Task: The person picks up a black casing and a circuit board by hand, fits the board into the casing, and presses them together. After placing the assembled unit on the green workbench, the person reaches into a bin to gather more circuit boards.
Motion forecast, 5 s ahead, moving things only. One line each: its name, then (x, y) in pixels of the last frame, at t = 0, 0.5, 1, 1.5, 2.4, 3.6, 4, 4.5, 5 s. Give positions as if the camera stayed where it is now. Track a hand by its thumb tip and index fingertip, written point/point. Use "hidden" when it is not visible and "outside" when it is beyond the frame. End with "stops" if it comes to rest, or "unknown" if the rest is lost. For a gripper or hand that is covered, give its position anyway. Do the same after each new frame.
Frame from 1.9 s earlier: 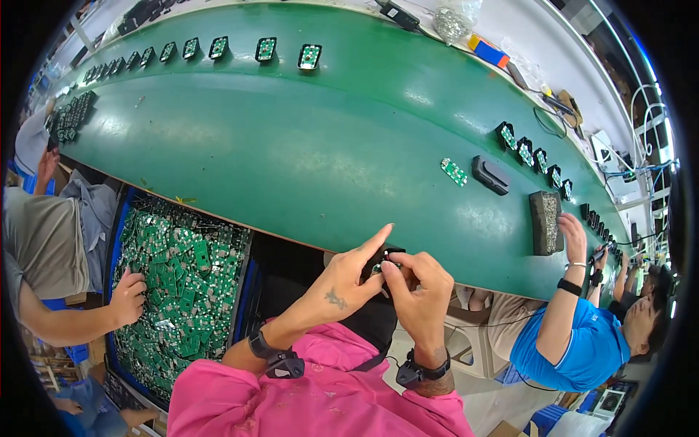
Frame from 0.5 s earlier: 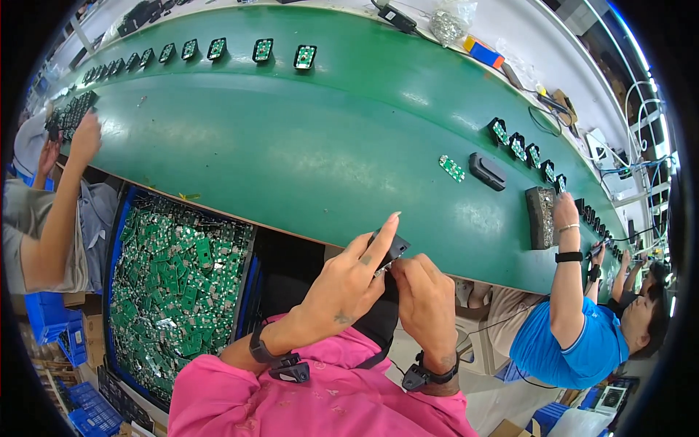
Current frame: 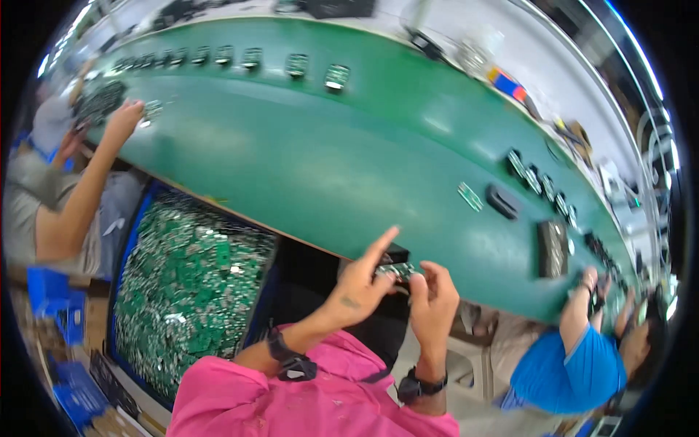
black plastic casing: (393, 260) (400, 263) (402, 285) (392, 273) (403, 282) (403, 275) (409, 260) (424, 200) (406, 129)
green circuit board: (398, 271) (405, 279) (399, 295) (394, 280) (400, 286) (402, 276) (409, 259) (422, 197) (405, 129)
left hand: (390, 277)/(396, 233) (393, 255)/(406, 248) (400, 297)/(412, 267) (392, 283)/(402, 255) (396, 282)/(405, 261) (397, 272)/(400, 258) (404, 256)/(404, 240) (414, 192)/(421, 196) (402, 121)/(405, 113)
right hand: (412, 278)/(413, 274) (414, 287)/(413, 287) (415, 285)/(408, 299) (407, 296)/(405, 298) (406, 292)/(408, 302) (412, 279)/(407, 275) (419, 259)/(426, 236) (437, 239)/(438, 226) (425, 246)/(429, 239)

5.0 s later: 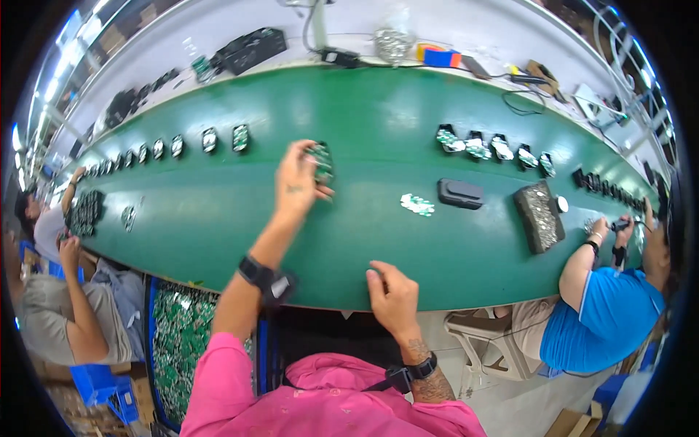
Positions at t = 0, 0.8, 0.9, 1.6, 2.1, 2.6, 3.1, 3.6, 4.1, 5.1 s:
black plastic casing: (320, 164) (264, 132) stops
green circuit board: (320, 164) (264, 131) stops
black plastic casing: (447, 137) (431, 130) (436, 132) (353, 240) (342, 266) (347, 284) (360, 297) (356, 294) (363, 302) (353, 317)
green circuit board: (450, 140) (428, 131) (424, 140) (362, 250) (385, 322) (368, 328) (366, 313) (364, 310) (366, 314) (358, 326)
left hand: (312, 159)/(315, 147) (285, 202)/(285, 190) (295, 219)/(297, 209) (341, 233)/(369, 236) (321, 255)/(344, 251) (321, 265)/(347, 259) (339, 288)/(364, 277) (354, 317)/(362, 276) (364, 323)/(370, 285) (354, 341)/(354, 284)
right hand: (373, 271)/(376, 263) (426, 137)/(442, 115) (427, 140)/(436, 126) (357, 256)/(359, 213) (385, 309)/(395, 298) (387, 326)/(394, 318) (385, 310)/(391, 307) (375, 324)/(373, 315) (367, 327)/(365, 322) (378, 333)/(375, 329)

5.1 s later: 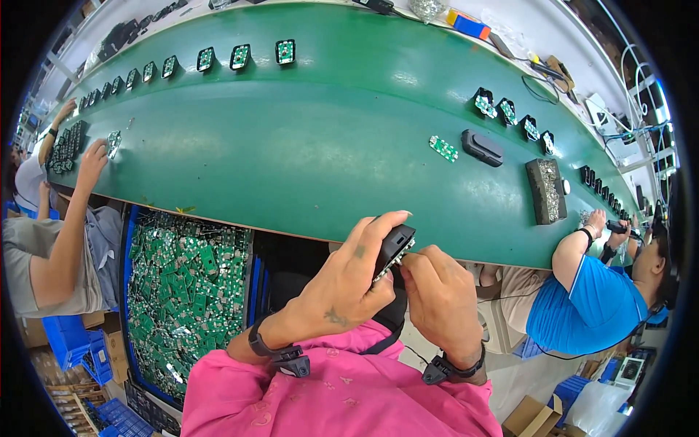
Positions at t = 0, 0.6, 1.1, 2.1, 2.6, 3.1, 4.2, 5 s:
black plastic casing: (393, 247) (398, 245) (400, 245) (403, 246) (373, 236) (406, 262) (398, 259) (398, 260)
green circuit board: (398, 258) (402, 258) (403, 259) (405, 262) (377, 249) (412, 284) (398, 267) (396, 263)
left hand: (386, 278)/(396, 210) (389, 273)/(399, 211) (390, 279)/(397, 211) (392, 275)/(401, 225) (366, 233)/(379, 218) (401, 278)/(412, 241) (386, 271)/(394, 241) (392, 260)/(397, 242)
right hand: (408, 272)/(409, 266) (408, 274)/(410, 270) (411, 273)/(412, 272) (405, 277)/(406, 274) (388, 273)/(393, 266) (425, 278)/(420, 290) (407, 271)/(414, 279) (409, 267)/(413, 245)

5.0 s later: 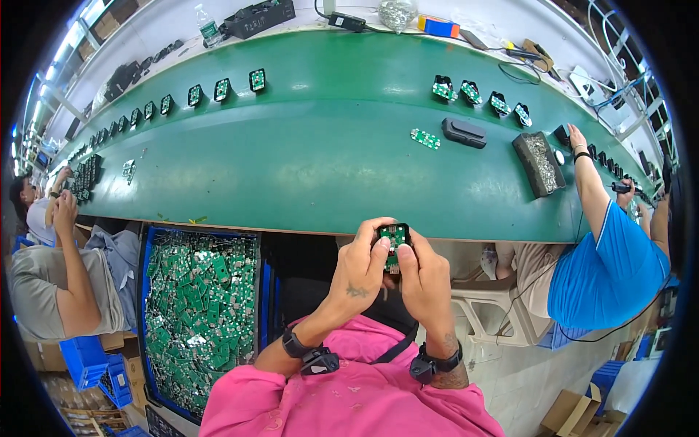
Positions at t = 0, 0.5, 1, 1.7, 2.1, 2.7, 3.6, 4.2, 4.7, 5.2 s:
black plastic casing: (393, 243) (404, 261) (396, 251) (293, 79) (296, 72) (279, 74) stops
green circuit board: (392, 245) (403, 262) (395, 250) (293, 78) (296, 71) (279, 73) stops
black plastic casing: (442, 88) (442, 88) (442, 88) (442, 88) (436, 86) (402, 101) (360, 193) (366, 201) (373, 205) (369, 214)
green circuit board: (444, 91) (444, 91) (444, 91) (444, 91) (436, 89) (412, 107) (367, 198) (364, 221) (366, 221) (365, 233)
left hand: (385, 240)/(390, 225) (390, 259)/(398, 238) (384, 246)/(392, 224) (289, 79)/(291, 72) (297, 77)/(285, 65) (364, 121)/(359, 118) (344, 178)/(368, 186) (369, 208)/(383, 193) (372, 211)/(380, 199) (373, 232)/(383, 207)
right hand: (403, 245)/(405, 226) (408, 257)/(406, 235) (400, 239)/(399, 214) (438, 113)/(463, 88) (436, 105)/(459, 74) (412, 130)/(425, 86) (389, 234)/(394, 160) (409, 238)/(372, 191) (380, 242)/(377, 231) (384, 241)/(384, 235)

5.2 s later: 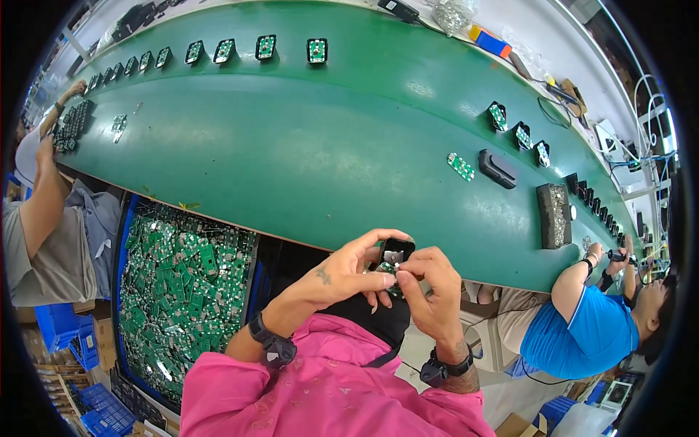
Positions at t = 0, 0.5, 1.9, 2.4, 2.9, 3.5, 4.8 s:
black plastic casing: (396, 253) (385, 243) (386, 242) (391, 246) (368, 233) (401, 272) (411, 293)
green circuit board: (389, 275) (389, 265) (392, 260) (401, 258) (376, 255) (413, 289) (408, 298)
left hand: (393, 268)/(404, 237) (384, 273)/(385, 221) (383, 273)/(388, 231) (384, 273)/(400, 237) (354, 233)/(363, 207) (390, 271)/(402, 245) (394, 300)/(406, 263)
right hand: (399, 276)/(402, 271) (408, 268)/(409, 259) (402, 274)/(402, 274) (397, 279)/(400, 274) (390, 262)/(390, 266) (431, 283)/(417, 295) (413, 301)/(410, 306)

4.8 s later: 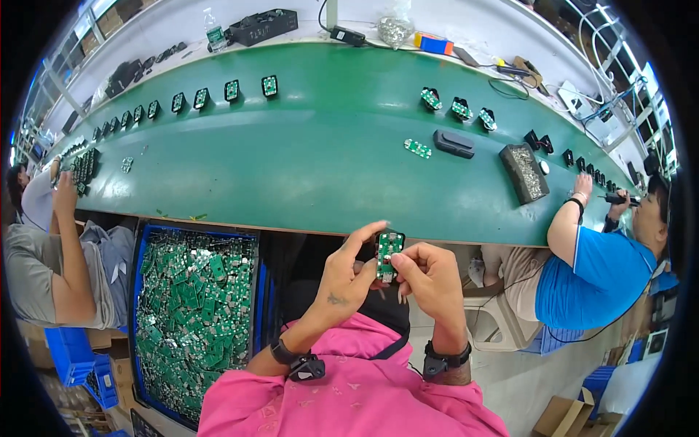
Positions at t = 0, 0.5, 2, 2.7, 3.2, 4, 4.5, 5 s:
black plastic casing: (390, 249) (377, 243) (370, 232) (360, 186) (305, 97) (301, 89) stops
green circuit board: (389, 255) (377, 247) (370, 233) (360, 185) (305, 96) (300, 89) stops
black plastic casing: (429, 99) (429, 99) (429, 99) (429, 99) (429, 99) (382, 155) (367, 185) (370, 202)
green circuit board: (431, 99) (431, 99) (431, 99) (431, 99) (431, 99) (381, 156) (377, 179) (369, 205)
left hand: (377, 259)/(380, 225) (369, 244)/(373, 226) (361, 227)/(364, 213) (348, 175)/(356, 165) (296, 88)/(297, 79) (359, 143)/(375, 143) (360, 182)/(366, 173) (376, 225)/(365, 181)
right hand: (394, 256)/(394, 266) (383, 244)/(388, 254) (377, 224)/(376, 213) (365, 187)/(371, 175) (425, 114)/(444, 99) (375, 171)/(391, 136) (375, 192)/(388, 177) (379, 192)/(391, 208)

